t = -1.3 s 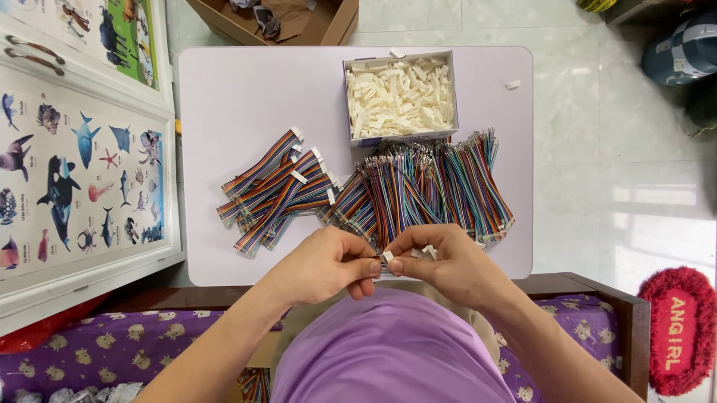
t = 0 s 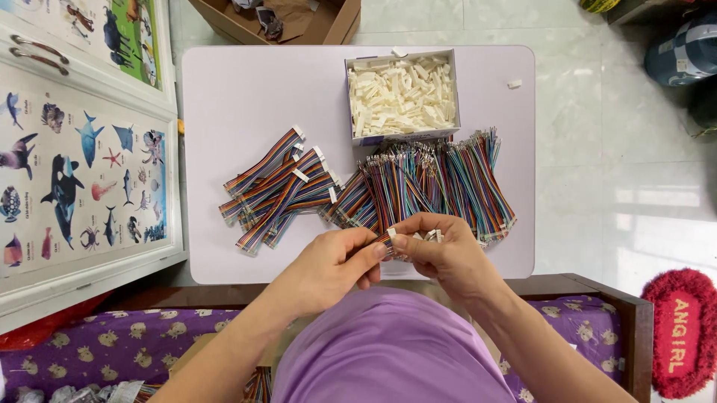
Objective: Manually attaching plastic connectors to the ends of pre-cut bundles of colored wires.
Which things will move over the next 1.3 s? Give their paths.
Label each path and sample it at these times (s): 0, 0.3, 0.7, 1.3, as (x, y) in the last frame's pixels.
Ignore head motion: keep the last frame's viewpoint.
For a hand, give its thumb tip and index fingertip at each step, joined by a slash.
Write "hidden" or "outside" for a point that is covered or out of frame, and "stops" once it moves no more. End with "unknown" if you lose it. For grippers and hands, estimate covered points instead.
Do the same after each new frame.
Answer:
rainbow wire ribbon: (367, 247) (365, 247) (346, 225) (296, 201)
white plastic connector: (391, 234) (390, 234) (365, 214) (333, 181)
left hand: (383, 249)/(380, 268) (381, 256)/(369, 266) (356, 228)/(353, 236) (407, 261)/(405, 242)
right hand: (398, 240)/(396, 239) (394, 242)/(392, 240) (404, 225)/(403, 226) (443, 231)/(436, 257)

